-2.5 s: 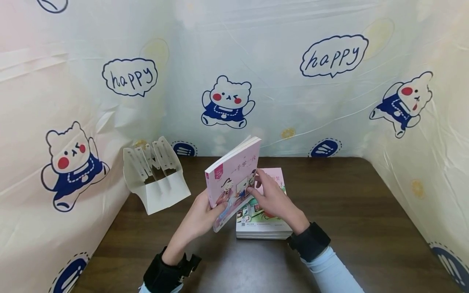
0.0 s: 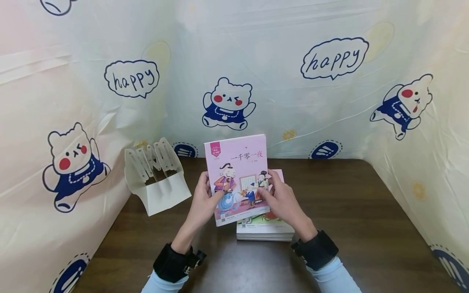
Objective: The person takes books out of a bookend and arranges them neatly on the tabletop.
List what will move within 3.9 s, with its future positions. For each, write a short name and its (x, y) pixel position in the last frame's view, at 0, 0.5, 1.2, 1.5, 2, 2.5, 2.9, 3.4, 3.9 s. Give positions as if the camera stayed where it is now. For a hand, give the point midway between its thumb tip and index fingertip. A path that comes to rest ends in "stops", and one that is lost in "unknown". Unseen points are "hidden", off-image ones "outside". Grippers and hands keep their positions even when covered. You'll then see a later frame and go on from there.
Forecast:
pink illustrated storybook: (238, 180) (243, 180) (249, 181) (252, 182) (256, 185) (260, 191) (262, 195) stops
left hand: (214, 180) (215, 178) (220, 177) (221, 179) (226, 183) (230, 186) (234, 192) stops
right hand: (253, 180) (258, 182) (265, 183) (266, 183) (268, 186) (270, 191) (272, 195) stops

